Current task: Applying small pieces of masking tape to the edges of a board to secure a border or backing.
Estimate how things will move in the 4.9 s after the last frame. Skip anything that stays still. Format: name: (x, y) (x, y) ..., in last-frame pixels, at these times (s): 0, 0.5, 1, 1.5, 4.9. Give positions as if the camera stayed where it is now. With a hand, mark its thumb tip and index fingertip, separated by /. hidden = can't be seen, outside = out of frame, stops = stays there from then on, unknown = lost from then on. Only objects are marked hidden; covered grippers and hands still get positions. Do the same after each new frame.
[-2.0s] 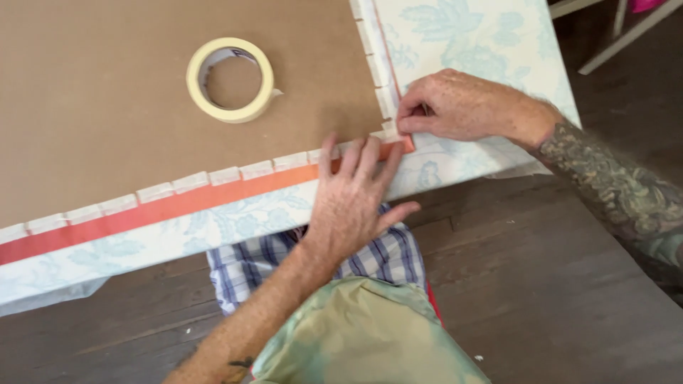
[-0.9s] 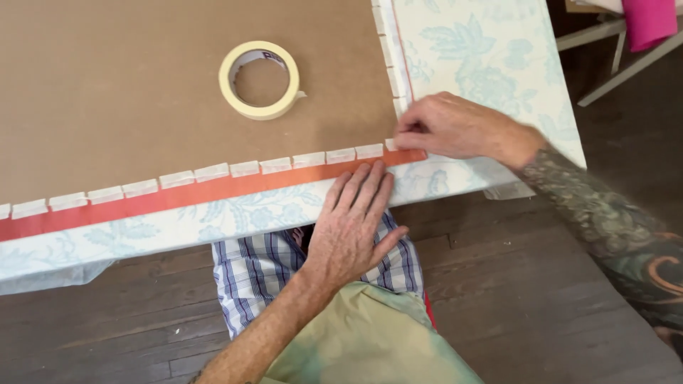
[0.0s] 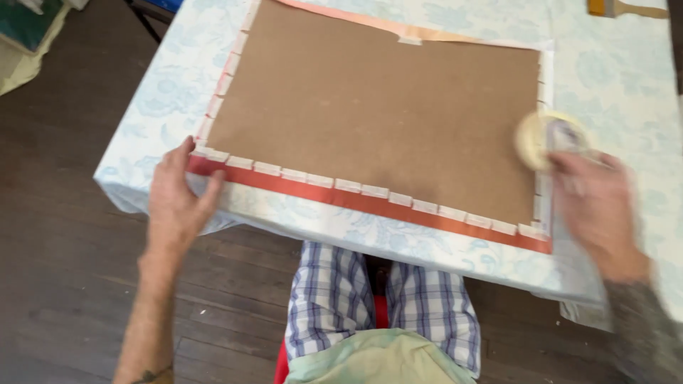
masking tape roll: (553, 142) (617, 199) (640, 200) stops
brown board with red-orange covering: (379, 123) (381, 127) (374, 122) (369, 177) hidden
left hand: (224, 180)/(200, 144) (183, 170)/(177, 151) (172, 170)/(177, 186) (165, 267)/(156, 232) unknown
right hand: (550, 177)/(548, 161) (578, 237)/(591, 217) (539, 250)/(563, 229) (544, 340)/(568, 297) unknown

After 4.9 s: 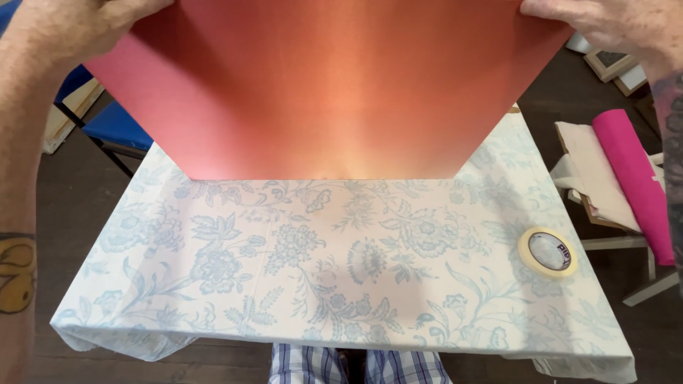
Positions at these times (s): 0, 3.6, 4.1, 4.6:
brown board with red-orange covering: hidden (311, 75) (360, 99) outside

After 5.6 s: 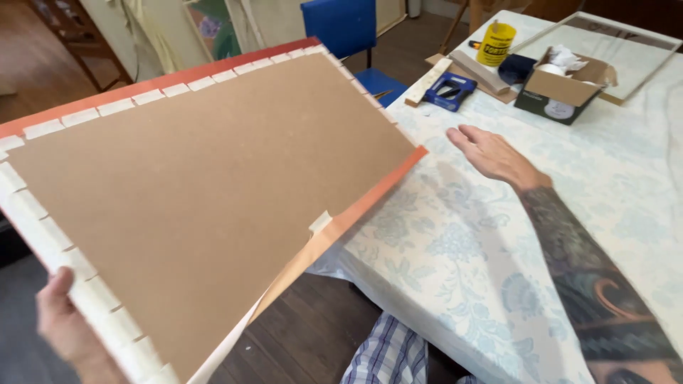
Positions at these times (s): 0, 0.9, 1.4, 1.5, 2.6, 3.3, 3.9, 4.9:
masking tape roll: outside outside outside outside outside (517, 297) (497, 273) (506, 283)
brown board with red-orange covering: (197, 187) (505, 269) (511, 270) (511, 268) (512, 255) stops
small piece of masking tape: hidden hidden hidden hidden hidden hidden (540, 293) (560, 303)
left hand: (68, 271)/(72, 244) (387, 170)/(379, 188) (385, 172)/(384, 183) (389, 171)/(387, 174) (482, 313)/(494, 289) (531, 333)/(566, 303) (504, 303)/(537, 275) (539, 299)/(536, 297)
right hand: (449, 129)/(456, 126) outside outside outside outside (538, 342)/(536, 313) (524, 302)/(548, 286) (543, 304)/(553, 293)

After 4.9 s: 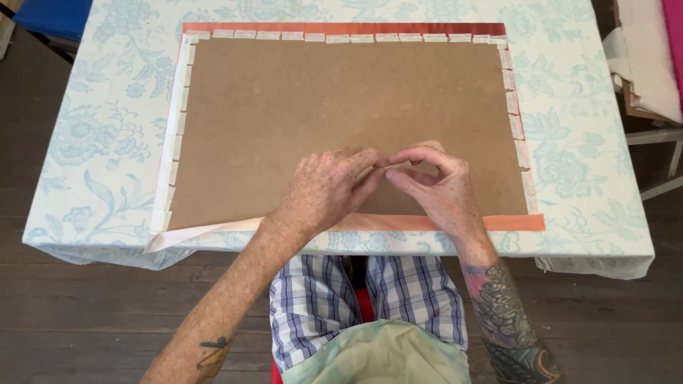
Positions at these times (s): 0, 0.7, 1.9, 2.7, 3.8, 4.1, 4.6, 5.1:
masking tape roll: (347, 171) (300, 138) (293, 135) stops
small piece of masking tape: (397, 165) (373, 200) (364, 208) stops
left hand: (379, 173)/(375, 172) (337, 141)/(335, 139) (360, 208)/(365, 185) (353, 208)/(358, 185) (348, 215)/(358, 199) (350, 213)/(356, 206) (354, 213)/(356, 210) (356, 215)/(357, 211)
right hand: (383, 177)/(388, 158) (375, 202)/(379, 196) (364, 211)/(366, 201) (365, 218)/(371, 194) (367, 220)/(369, 202) (371, 221)/(367, 206) (369, 222)/(370, 211) (365, 226)/(368, 218)

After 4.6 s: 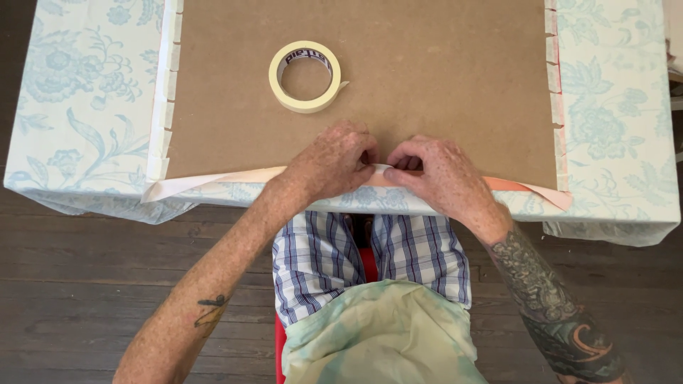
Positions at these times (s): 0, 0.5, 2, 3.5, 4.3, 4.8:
left hand: (368, 168)/(371, 164) (371, 170)/(371, 166) (370, 168)/(369, 164) (370, 162)/(362, 150) (369, 166)/(359, 160) (364, 174)/(352, 151)
right hand: (387, 177)/(388, 166) (383, 181)/(386, 173) (385, 171)/(390, 168) (382, 172)/(388, 171) (381, 170)/(398, 175) (384, 174)/(403, 162)

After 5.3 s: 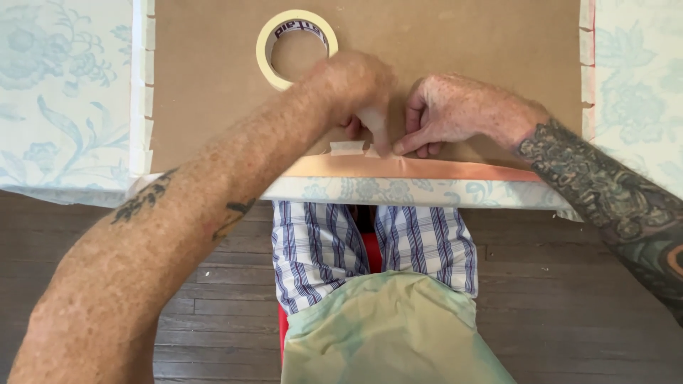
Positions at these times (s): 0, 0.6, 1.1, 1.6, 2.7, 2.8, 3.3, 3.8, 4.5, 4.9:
masking tape roll: (297, 49) (297, 49) (297, 49) (297, 49) (297, 49) (297, 49) (300, 47) (349, 83) (399, 92) (370, 50)
small piece of masking tape: hidden hidden hidden hidden hidden hidden hidden (412, 99) (444, 94) (477, 147)
left hand: (372, 158)/(360, 140) (379, 162)/(355, 134) (345, 145)/(345, 137) (356, 215)/(352, 184) (370, 209)/(359, 165) (367, 205)/(356, 164) (322, 91)/(327, 65) (386, 105)/(394, 88) (439, 94)/(435, 95) (411, 72)/(405, 69)
right hand: (396, 154)/(415, 147) (392, 162)/(421, 145) (394, 152)/(402, 157) (378, 156)/(401, 154) (354, 151)/(369, 150) (352, 156)/(366, 155) (348, 84)/(347, 24) (427, 105)/(426, 77) (449, 92)/(449, 92) (472, 162)/(473, 147)

